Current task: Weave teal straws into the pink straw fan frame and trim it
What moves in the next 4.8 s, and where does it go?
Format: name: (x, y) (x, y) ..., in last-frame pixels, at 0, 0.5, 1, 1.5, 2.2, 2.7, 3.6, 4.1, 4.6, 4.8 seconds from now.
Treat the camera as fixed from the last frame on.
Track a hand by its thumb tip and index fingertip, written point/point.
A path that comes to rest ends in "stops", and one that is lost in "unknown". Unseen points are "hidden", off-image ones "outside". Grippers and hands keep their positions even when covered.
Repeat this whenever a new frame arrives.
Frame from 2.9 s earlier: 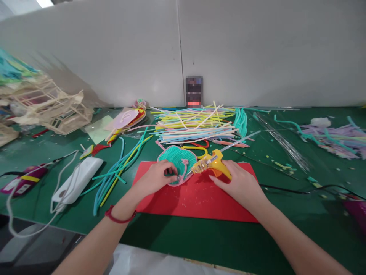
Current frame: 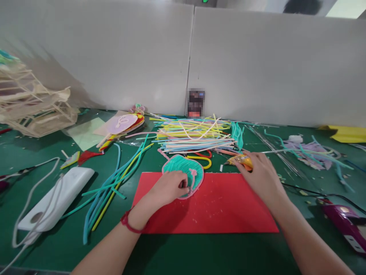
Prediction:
right hand: (237, 163)/(239, 155) (214, 181)/(213, 182) (206, 198)/(203, 202) (209, 195)/(204, 196) stops

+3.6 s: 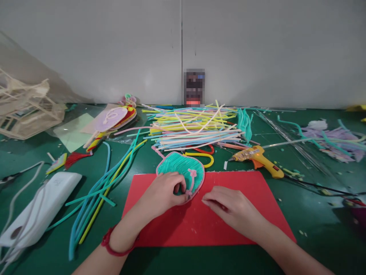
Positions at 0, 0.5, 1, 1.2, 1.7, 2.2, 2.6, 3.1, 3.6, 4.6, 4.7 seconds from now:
teal woven fan with pink frame: (181, 173) (181, 174) (181, 174) (181, 173) (181, 174) (182, 178) (185, 179) (184, 169) (206, 166) (205, 193) (205, 194)
left hand: (189, 194)/(183, 194) (189, 193)/(183, 195) (189, 192)/(182, 195) (188, 194)/(183, 194) (188, 192)/(181, 193) (180, 171)/(177, 177) (168, 162)/(164, 168) (165, 157)/(163, 159) (201, 196)/(198, 169) (193, 180)/(191, 162) (191, 177)/(192, 162)
right hand: (208, 202)/(203, 202) (208, 202)/(204, 202) (208, 202)/(204, 202) (208, 202)/(203, 202) (207, 202)/(204, 203) (212, 191)/(209, 192) (215, 183)/(209, 183) (224, 172)/(214, 173) (222, 184)/(210, 172) (222, 174)/(220, 174) (221, 175)/(219, 173)

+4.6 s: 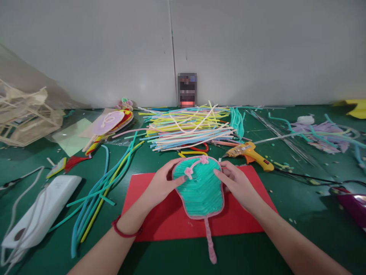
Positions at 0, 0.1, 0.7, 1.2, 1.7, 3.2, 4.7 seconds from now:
teal woven fan with pink frame: (200, 188) (200, 189) (200, 201) (205, 207) (202, 205) (204, 209) (200, 202)
left hand: (187, 176)/(186, 160) (186, 174)/(187, 160) (191, 180)/(189, 165) (194, 186)/(193, 176) (190, 182)/(190, 178) (193, 182)/(191, 173) (190, 178)/(189, 177)
right hand: (214, 169)/(213, 170) (214, 170)/(213, 169) (211, 174)/(210, 172) (209, 176)/(208, 175) (209, 178)/(206, 174) (207, 180)/(207, 180) (210, 175)/(207, 168)

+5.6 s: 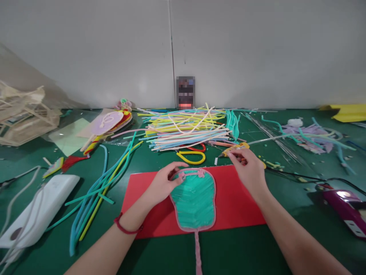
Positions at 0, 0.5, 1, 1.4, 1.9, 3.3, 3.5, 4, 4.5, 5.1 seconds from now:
yellow hot glue gun: (240, 149) (241, 152) (258, 143) (279, 134) (240, 150) (220, 163) (221, 164) (218, 166) stops
teal woven fan with pink frame: (194, 199) (193, 199) (193, 200) (195, 200) (195, 193) (208, 187) stops
left hand: (186, 176)/(188, 168) (186, 178)/(187, 170) (185, 177)/(187, 169) (185, 176)/(187, 169) (181, 174)/(179, 159) (189, 184)/(190, 183) (189, 185)/(189, 182) (185, 181)/(189, 177) stops
right hand: (230, 154)/(229, 155) (248, 154)/(250, 154) (263, 150)/(261, 149) (270, 150)/(270, 141) (232, 160)/(240, 163) (219, 175)/(225, 168) (222, 177)/(227, 169) (221, 179)/(224, 170) stops

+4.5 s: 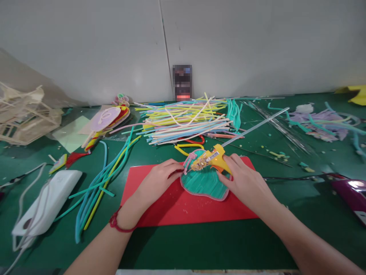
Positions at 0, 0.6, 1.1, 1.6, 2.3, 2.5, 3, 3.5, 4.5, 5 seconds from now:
yellow hot glue gun: (214, 157) (215, 157) (214, 158) (215, 158) (216, 157) (219, 155) (238, 138) (238, 134) (240, 139) (240, 139)
teal woven fan with pink frame: (205, 179) (205, 179) (205, 178) (205, 178) (205, 178) (205, 178) (206, 175) (206, 175) (202, 176) (203, 171)
right hand: (221, 169)/(221, 161) (222, 169)/(221, 161) (221, 169)/(221, 162) (223, 170)/(222, 163) (222, 169)/(223, 160) (223, 169)/(225, 159) (230, 152)/(240, 144) (233, 147)/(241, 137) (204, 176)/(201, 173) (199, 185)/(192, 182)

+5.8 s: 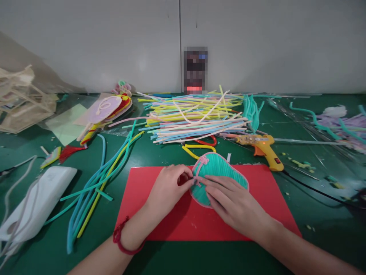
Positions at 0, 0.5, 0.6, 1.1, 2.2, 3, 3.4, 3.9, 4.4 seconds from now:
left hand: (196, 180)/(192, 180) (185, 174)/(192, 176) (184, 172)/(191, 173) (180, 166)/(186, 161) (181, 170)/(189, 165) (191, 175)/(195, 171) (192, 182)/(195, 181) stops
right hand: (211, 197)/(200, 191) (205, 201)/(195, 184) (205, 200)/(195, 184) (205, 200)/(195, 184) (204, 206)/(193, 184) (207, 203)/(198, 190) (206, 202)/(198, 189) (205, 199)/(197, 184) (205, 200)/(197, 188)

